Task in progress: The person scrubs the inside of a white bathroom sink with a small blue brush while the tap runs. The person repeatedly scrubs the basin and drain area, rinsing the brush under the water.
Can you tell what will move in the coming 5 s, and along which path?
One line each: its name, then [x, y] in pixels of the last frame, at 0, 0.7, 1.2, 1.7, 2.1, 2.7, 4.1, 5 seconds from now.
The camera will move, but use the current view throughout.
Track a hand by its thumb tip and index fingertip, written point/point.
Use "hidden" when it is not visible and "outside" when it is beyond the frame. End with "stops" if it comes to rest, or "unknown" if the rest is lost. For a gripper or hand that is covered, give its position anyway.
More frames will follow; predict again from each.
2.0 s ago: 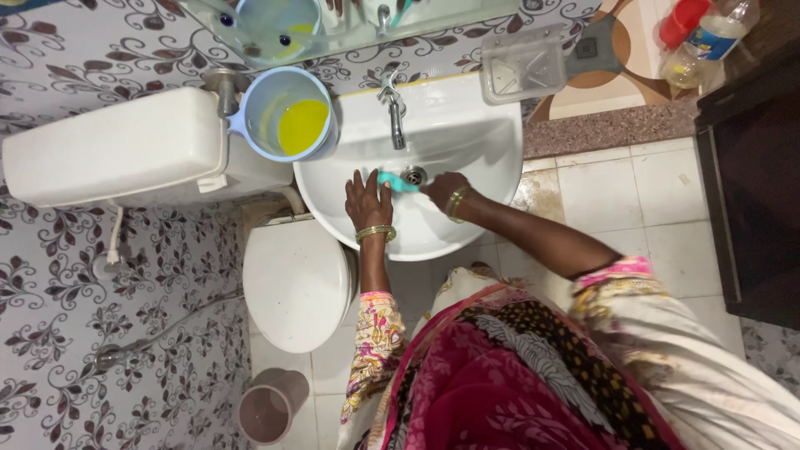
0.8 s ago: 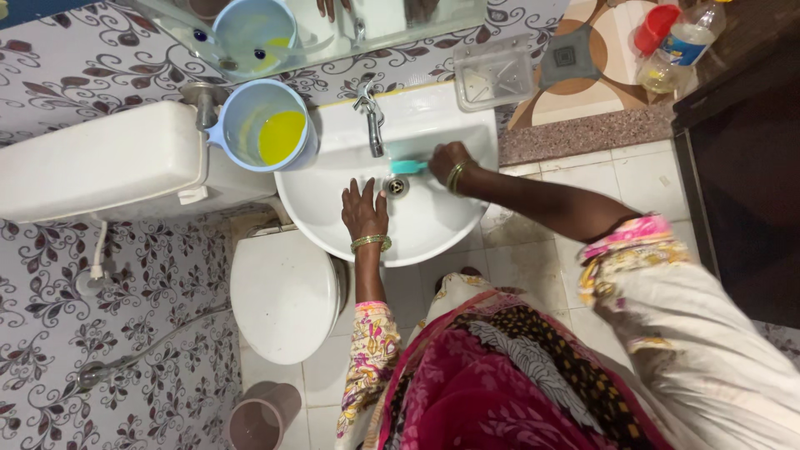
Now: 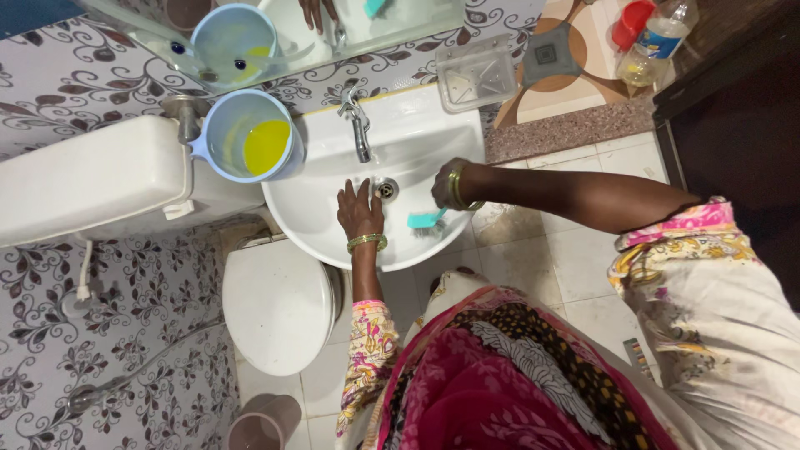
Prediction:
small turquoise scrub brush: [432, 216] [359, 195] [364, 192] [370, 210] [378, 223] [376, 216] [353, 194] [434, 162]
left hand: [377, 195]/[366, 180] [371, 203]/[359, 187] [367, 205]/[357, 190] [370, 206]/[361, 192] [370, 207]/[362, 192] [369, 205]/[360, 190] [359, 208]/[351, 193] [366, 210]/[359, 194]
right hand: [456, 203]/[457, 202] [394, 211]/[384, 205] [392, 208]/[388, 204] [393, 223]/[390, 222] [404, 232]/[401, 230] [403, 225]/[401, 225] [386, 208]/[380, 203] [446, 175]/[435, 164]

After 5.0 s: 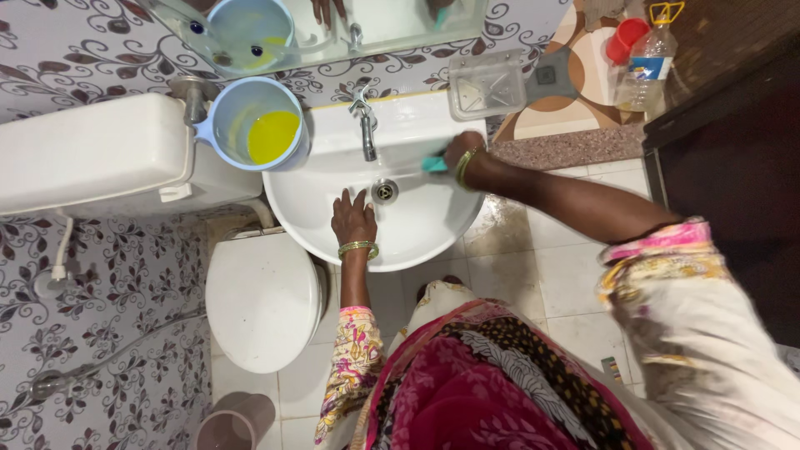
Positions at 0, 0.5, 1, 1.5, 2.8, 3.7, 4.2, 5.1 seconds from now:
small turquoise scrub brush: [441, 164] [439, 196] [369, 191] [395, 206] [345, 204] [362, 184] [385, 208] [369, 219]
left hand: [369, 206]/[363, 190] [366, 210]/[359, 193] [360, 210]/[351, 195] [363, 210]/[352, 195] [351, 215]/[344, 199] [361, 214]/[355, 198] [360, 214]/[356, 198] [364, 221]/[356, 205]
right hand: [453, 177]/[442, 165] [461, 192]/[464, 183] [404, 202]/[395, 196] [426, 211]/[415, 208] [384, 215]/[371, 206] [395, 191]/[384, 188] [418, 213]/[406, 209] [401, 231]/[392, 225]

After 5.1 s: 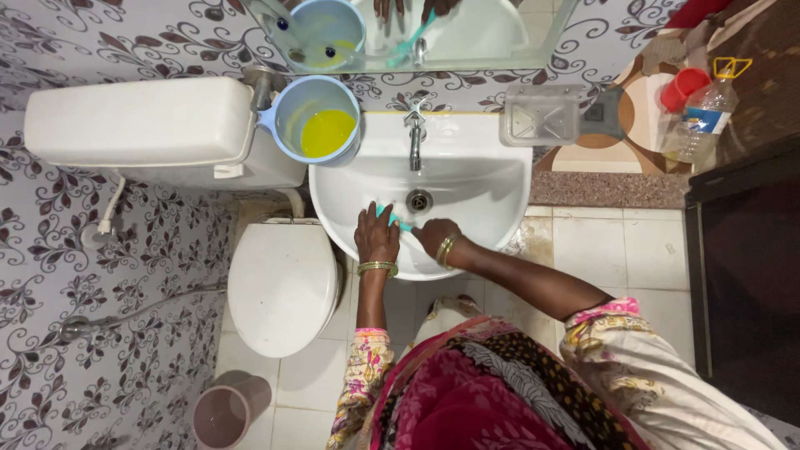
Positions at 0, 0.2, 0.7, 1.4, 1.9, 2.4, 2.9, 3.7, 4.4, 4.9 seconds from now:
small turquoise scrub brush: [399, 222] [396, 200] [473, 182] [427, 225] [416, 225] [423, 185] [415, 182] [394, 191] [400, 209] [392, 188]
left hand: [396, 223]/[391, 206] [400, 224]/[395, 206] [402, 225]/[396, 208] [401, 226]/[396, 209] [406, 226]/[398, 209] [410, 221]/[401, 204] [416, 217]/[409, 200] [405, 215]/[397, 198] [412, 216]/[402, 200] [444, 221]/[437, 193]
right hand: [428, 239]/[420, 232] [420, 225]/[418, 214] [498, 191]/[507, 185] [459, 230]/[448, 226] [450, 231]/[434, 225] [460, 195]/[450, 185] [447, 195]/[435, 187] [430, 208]/[420, 201] [428, 226]/[427, 218] [415, 213]/[416, 207]

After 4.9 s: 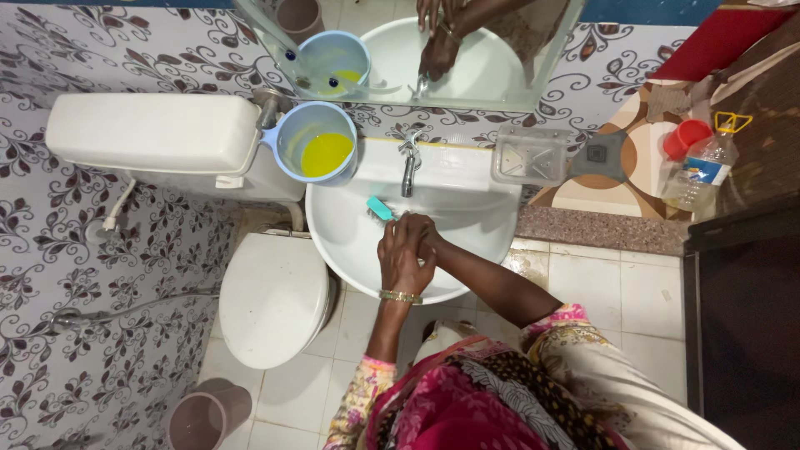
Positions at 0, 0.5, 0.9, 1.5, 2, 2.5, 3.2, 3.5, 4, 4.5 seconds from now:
small turquoise scrub brush: [388, 216] [389, 217] [391, 213] [399, 212] [450, 213] [421, 263] [454, 252] [444, 220] [375, 232] [395, 248]
left hand: [430, 253]/[424, 226] [446, 263]/[441, 236] [445, 261]/[440, 237] [452, 256]/[447, 227] [388, 251]/[373, 232] [385, 256]/[372, 238] [401, 246]/[393, 229] [406, 254]/[397, 236] [398, 256]/[388, 240] [386, 235]/[369, 221]
right hand: [408, 242]/[409, 237] [410, 243]/[410, 238] [411, 247]/[411, 242] [424, 228]/[424, 223] [478, 221]/[470, 215] [454, 269]/[441, 266] [481, 254]/[473, 253] [459, 240]/[463, 235] [404, 253]/[393, 242] [419, 266]/[409, 254]

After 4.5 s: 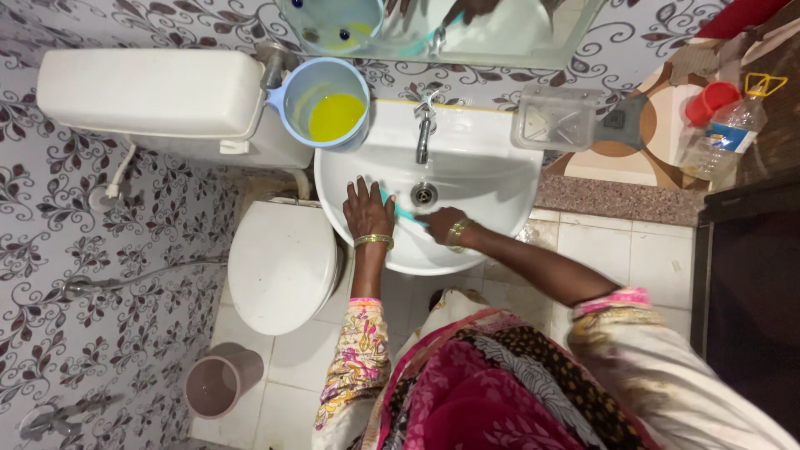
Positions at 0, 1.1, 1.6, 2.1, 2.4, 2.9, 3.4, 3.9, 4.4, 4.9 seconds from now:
small turquoise scrub brush: [401, 211] [389, 199] [392, 205] [469, 181] [388, 180] [394, 185] [391, 195] [398, 198] [376, 188] [379, 232]
left hand: [393, 198]/[375, 184] [392, 204]/[380, 192] [394, 203]/[384, 191] [399, 205]/[390, 191] [401, 208]/[391, 193] [396, 212]/[389, 198] [397, 213]/[390, 200] [398, 215]/[392, 202] [385, 228]/[375, 219] [365, 252]/[362, 243]
right hand: [426, 230]/[415, 218] [414, 221]/[404, 209] [419, 229]/[406, 214] [501, 195]/[494, 184] [421, 200]/[408, 191] [423, 208]/[413, 198] [415, 218]/[404, 203] [422, 224]/[412, 210] [371, 213]/[369, 198] [386, 216]/[374, 208]

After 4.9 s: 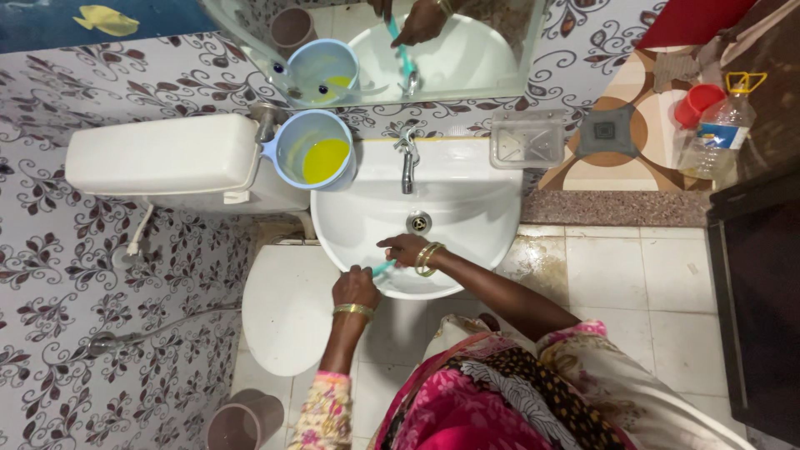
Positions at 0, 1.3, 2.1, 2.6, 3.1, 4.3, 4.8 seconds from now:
small turquoise scrub brush: [384, 266] [448, 265] [454, 240] [441, 229] [433, 236] [381, 245] [420, 224]
left hand: [371, 286]/[368, 278] [428, 279]/[429, 270] [452, 258]/[449, 243] [431, 254]/[425, 253] [426, 257]/[425, 257] [378, 271]/[378, 273] [420, 244]/[418, 247]
right hand: [390, 251]/[379, 244] [444, 226]/[438, 208] [439, 223]/[442, 193] [434, 231]/[436, 199] [426, 228]/[430, 189] [430, 230]/[433, 196] [435, 237]/[439, 203]

